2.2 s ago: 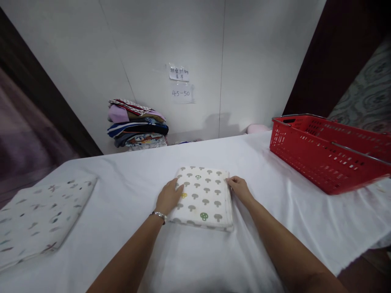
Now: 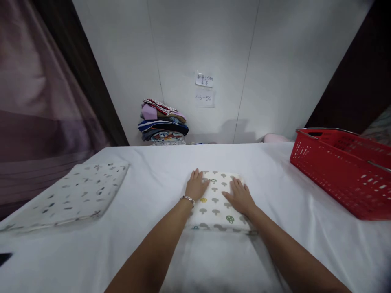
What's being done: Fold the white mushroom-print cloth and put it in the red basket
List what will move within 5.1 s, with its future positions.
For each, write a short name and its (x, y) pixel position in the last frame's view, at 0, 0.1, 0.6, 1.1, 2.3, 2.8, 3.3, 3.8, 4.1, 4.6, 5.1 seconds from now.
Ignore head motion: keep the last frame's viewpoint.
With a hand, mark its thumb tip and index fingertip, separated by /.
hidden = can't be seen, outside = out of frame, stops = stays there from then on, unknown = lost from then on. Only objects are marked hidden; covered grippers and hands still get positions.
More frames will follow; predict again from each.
white mushroom-print cloth: (218, 200) (217, 201) (209, 192) (206, 189) (196, 185) stops
left hand: (208, 181)/(202, 173) (203, 181)/(195, 175) (194, 181)/(188, 175) (185, 191)/(179, 186) (211, 207)/(208, 205) (210, 201)/(208, 205) (210, 197)/(209, 201) (213, 198)/(210, 201) (212, 197)/(211, 201) (214, 201)/(213, 204) (215, 204)/(216, 205)
right hand: (225, 192)/(230, 182) (230, 191)/(234, 182) (229, 205)/(233, 192) (208, 220)/(205, 199) (223, 185)/(219, 184) (223, 191)/(217, 191) (223, 192)/(216, 191) (221, 190)/(215, 191) (224, 190)/(217, 190) (225, 193)/(218, 192) (214, 178)/(208, 173)

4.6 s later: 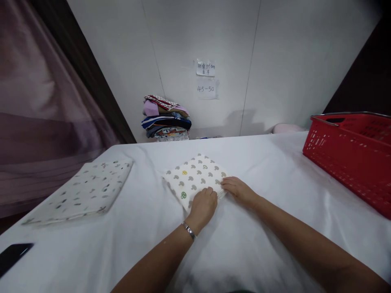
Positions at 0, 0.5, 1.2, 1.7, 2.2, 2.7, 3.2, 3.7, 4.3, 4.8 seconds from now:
white mushroom-print cloth: (196, 180) (196, 181) (197, 182) (197, 183) (205, 186) (203, 186) (204, 186) (198, 187) (195, 186) (194, 186)
left hand: (215, 197)/(215, 201) (216, 200)/(217, 202) (205, 192)/(202, 182) (190, 190)/(178, 181) unknown
right hand: (227, 189)/(219, 189) (215, 174)/(209, 168) (207, 176)/(207, 169) (209, 175)/(211, 167) (222, 191)/(223, 179) (208, 201)/(208, 188) (229, 188)/(232, 177) (221, 201)/(220, 187) (226, 170)/(221, 161) (224, 170)/(216, 166)

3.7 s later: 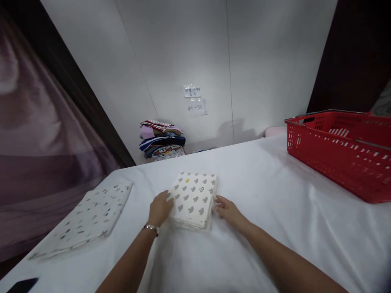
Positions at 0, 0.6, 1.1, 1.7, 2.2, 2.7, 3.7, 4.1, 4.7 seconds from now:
left hand: (176, 197)/(173, 191) (202, 215)/(202, 201) (203, 217)/(203, 202) (205, 218)/(202, 203) (203, 221)/(202, 208) (153, 223)/(158, 215) (154, 222)/(158, 219) (157, 225)/(163, 214) (158, 220)/(164, 216)
right hand: (215, 208)/(213, 196) (218, 179)/(214, 171) (218, 179)/(210, 176) (197, 190)/(198, 181) (193, 199)/(193, 190) (183, 207)/(181, 204) (173, 222)/(172, 224) (174, 220)/(172, 221) (173, 221)/(171, 224)

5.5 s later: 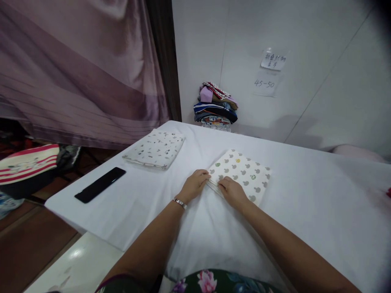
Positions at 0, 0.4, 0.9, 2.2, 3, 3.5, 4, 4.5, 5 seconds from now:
white mushroom-print cloth: (238, 178) (238, 179) (237, 179) (240, 179) (239, 179) (247, 184) (249, 190) (257, 191) (258, 190)
left hand: (207, 180)/(212, 178) (208, 178)/(212, 178) (206, 178)/(211, 177) (222, 179)/(225, 171) (221, 173)/(216, 171) (227, 176)/(217, 174) (227, 179)/(223, 182) (237, 188)/(234, 194) (221, 169)/(220, 160)
right hand: (220, 184)/(217, 187) (220, 184)/(218, 186) (218, 187)/(217, 186) (231, 207)/(222, 193) (264, 188)/(273, 178) (268, 183)/(276, 180) (268, 184)/(270, 182) (277, 183)/(283, 174) (240, 209)/(236, 190)

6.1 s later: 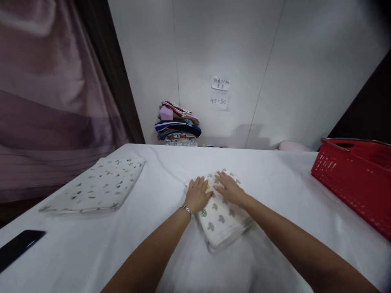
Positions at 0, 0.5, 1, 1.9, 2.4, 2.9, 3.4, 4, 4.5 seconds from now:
white mushroom-print cloth: (221, 208) (221, 208) (221, 203) (222, 203) (207, 201) (204, 204) (211, 207) (220, 213) (219, 212)
left hand: (211, 193)/(208, 182) (211, 193)/(208, 182) (227, 220)/(224, 202) unknown
right hand: (215, 189)/(213, 179) (217, 185)/(218, 175) (231, 196)/(231, 184) (240, 189)/(239, 192) (236, 204)/(242, 195) (236, 214)/(229, 209) (239, 209)/(234, 201) (241, 205)/(241, 188) (218, 200)/(218, 188)

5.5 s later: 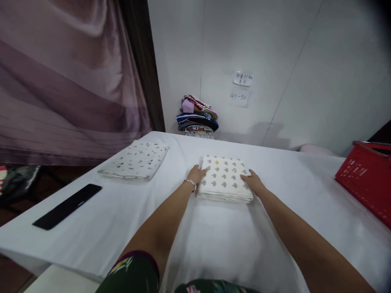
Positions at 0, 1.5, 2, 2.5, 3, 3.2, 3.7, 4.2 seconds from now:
left hand: (208, 169)/(199, 163) (213, 194)/(214, 195) (213, 191)/(214, 194) (212, 189)/(212, 193) (213, 190)/(213, 195) (213, 191)/(214, 193) (206, 192)/(213, 194) (212, 194)/(214, 196)
right hand: (241, 174)/(250, 168) (237, 196)/(232, 196) (238, 196)/(232, 194) (235, 196)/(231, 194) (237, 196)/(232, 196) stops

